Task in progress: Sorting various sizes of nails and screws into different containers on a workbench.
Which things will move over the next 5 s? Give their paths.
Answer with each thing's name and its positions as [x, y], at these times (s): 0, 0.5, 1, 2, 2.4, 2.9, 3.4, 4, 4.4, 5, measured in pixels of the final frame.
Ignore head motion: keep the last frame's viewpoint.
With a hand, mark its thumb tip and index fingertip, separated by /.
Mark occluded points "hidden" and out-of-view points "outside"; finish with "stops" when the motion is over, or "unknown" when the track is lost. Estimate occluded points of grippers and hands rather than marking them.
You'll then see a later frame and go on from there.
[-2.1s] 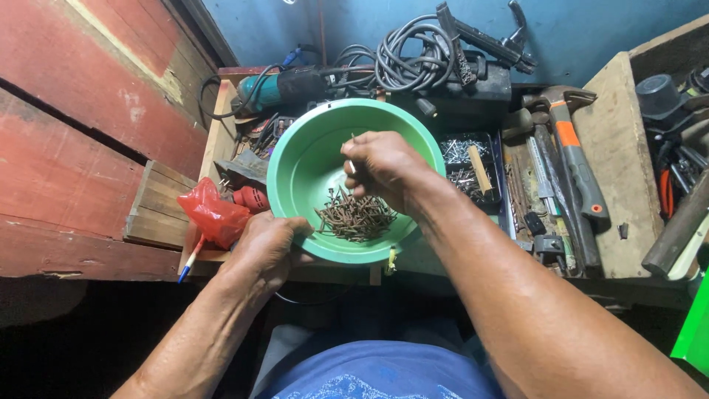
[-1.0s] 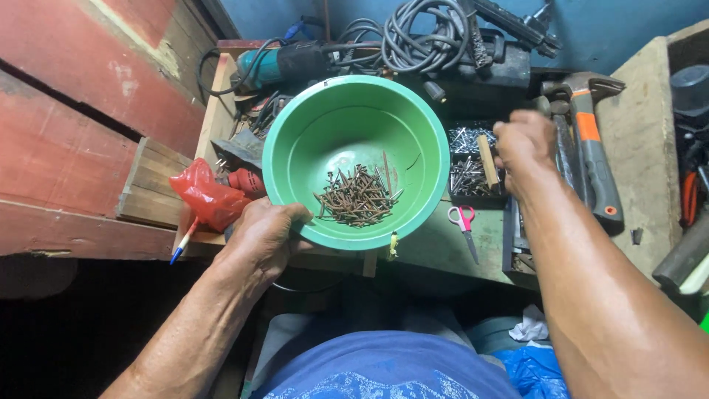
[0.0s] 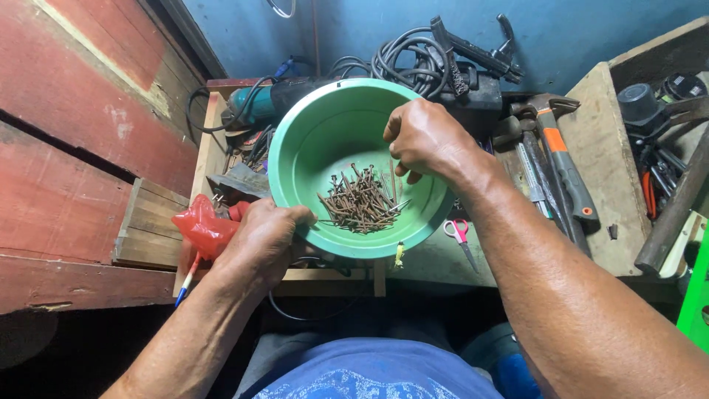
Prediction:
green plastic basin: [361, 168] [365, 165] [363, 160] [374, 180] [374, 184] [350, 172] [359, 180] [352, 180] [357, 175] [350, 173]
left hand: [312, 216]/[316, 211] [311, 212]/[313, 206] [310, 208]/[312, 199] [311, 220]/[315, 208] [313, 223]/[318, 216] [298, 217]/[302, 210] [308, 222]/[311, 215] stops
right hand: [398, 151]/[388, 143] [391, 191]/[393, 188] [356, 172]/[363, 171] [345, 180]/[340, 174] [347, 191]/[345, 181] [373, 130]/[373, 127] [356, 145]/[358, 155] [371, 137]/[374, 136] [390, 187]/[391, 192] [376, 193]/[379, 196]

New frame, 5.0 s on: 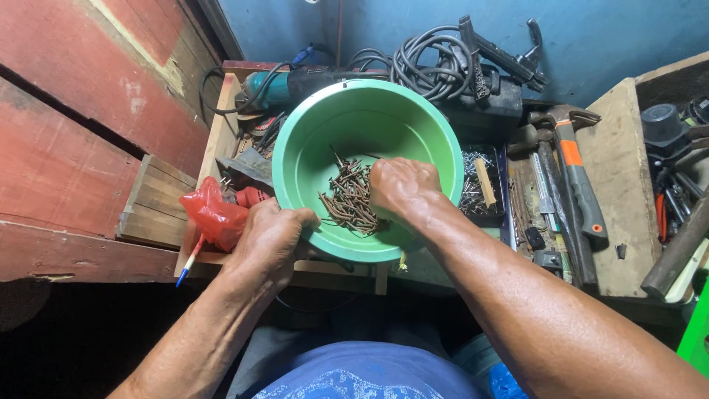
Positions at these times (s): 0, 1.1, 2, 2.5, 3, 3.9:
green plastic basin: [368, 171] [373, 168] [373, 169] [369, 167] [368, 167] [350, 160]
right hand: [391, 193]/[392, 196] [369, 164]/[375, 166] [420, 100]/[410, 117] [385, 156]/[383, 161] [394, 180]/[395, 178] [518, 121]/[506, 123]

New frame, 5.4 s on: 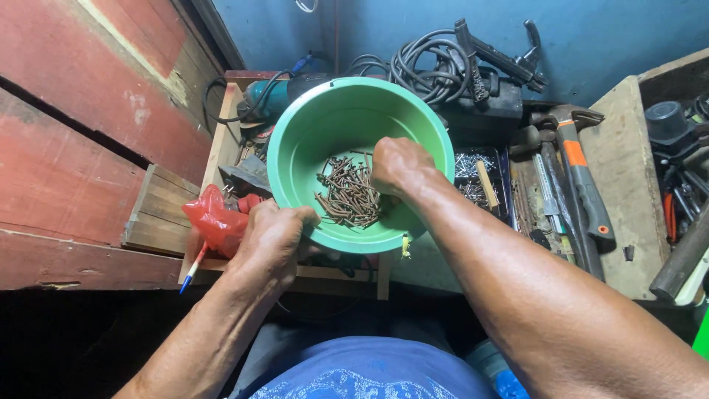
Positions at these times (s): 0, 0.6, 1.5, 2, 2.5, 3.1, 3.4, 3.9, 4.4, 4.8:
small bunch of rusty nails: hidden hidden [371, 136] [382, 136] [388, 155] [369, 189] [364, 151] [395, 130] [376, 142] [362, 151]
right hand: [387, 174]/[390, 173] [367, 174]/[363, 162] [374, 142]/[370, 146] [384, 137]/[374, 124] [389, 138]/[382, 133] [367, 175]/[374, 182] [368, 152]/[365, 156] [383, 132]/[379, 143] [382, 173]/[383, 174] [374, 138]/[379, 146]

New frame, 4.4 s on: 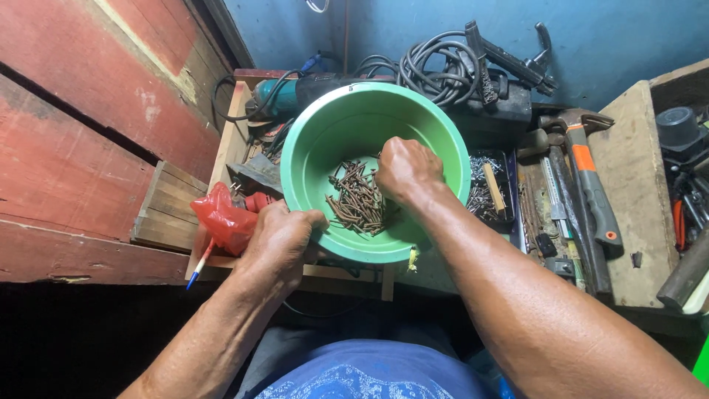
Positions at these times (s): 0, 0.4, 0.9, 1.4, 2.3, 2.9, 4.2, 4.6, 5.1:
small bunch of rusty nails: [386, 141] [372, 150] [404, 155] [506, 119] hidden hidden hidden hidden hidden
right hand: [391, 173]/[393, 174] [384, 137]/[390, 145] [406, 129]/[394, 127] [515, 83]/[489, 95] [505, 173]/[501, 173] [400, 191]/[404, 185] [404, 193]/[389, 183] [401, 200]/[385, 195] [383, 182]/[388, 179]

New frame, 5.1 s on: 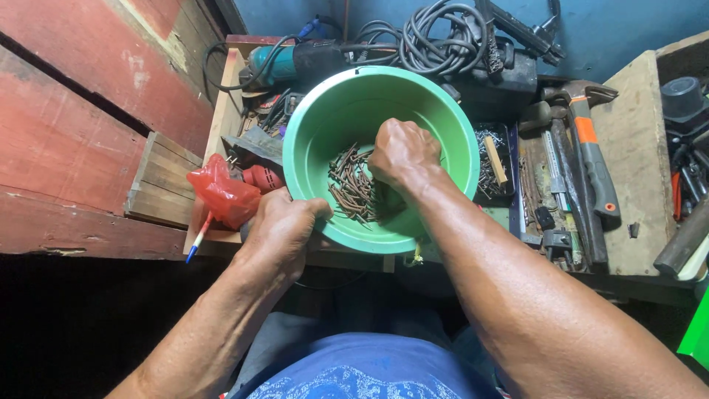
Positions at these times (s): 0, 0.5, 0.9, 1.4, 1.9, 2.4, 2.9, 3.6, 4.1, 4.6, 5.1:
bunch of long rusty nails: hidden [377, 146] [399, 112] [397, 119] [395, 126] [392, 133] [433, 102] [373, 132] [384, 121] [416, 117] [395, 119]
right hand: [384, 156]/[388, 153] [377, 134]/[375, 141] [405, 99]/[396, 103] [394, 149]/[394, 151] [393, 163]/[397, 166] [394, 129]/[398, 134] [433, 79]/[418, 92] [385, 137]/[390, 143] [391, 114]/[381, 120] [420, 103]/[407, 106] [398, 132]/[401, 139]

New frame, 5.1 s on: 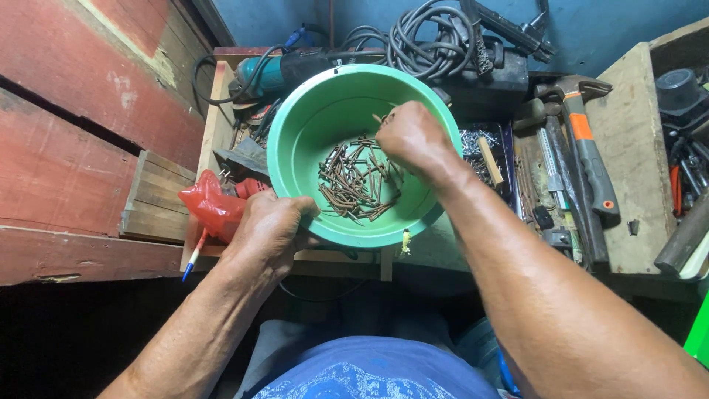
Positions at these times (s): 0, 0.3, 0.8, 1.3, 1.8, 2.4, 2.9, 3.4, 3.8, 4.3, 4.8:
bunch of long rusty nails: [380, 120] [373, 144] [386, 116] [375, 142] [378, 138] [382, 132] [378, 137] [374, 143] [358, 146] [339, 149] [351, 145]
right hand: [384, 133]/[388, 140] [379, 155]/[378, 154] [386, 127]/[384, 127] [386, 164]/[378, 168] [357, 200]/[347, 199] [387, 146]/[381, 145] [364, 187]/[373, 189] [352, 129]/[357, 148] [345, 185]/[353, 187] [356, 157]/[350, 153] [353, 157]/[352, 163]

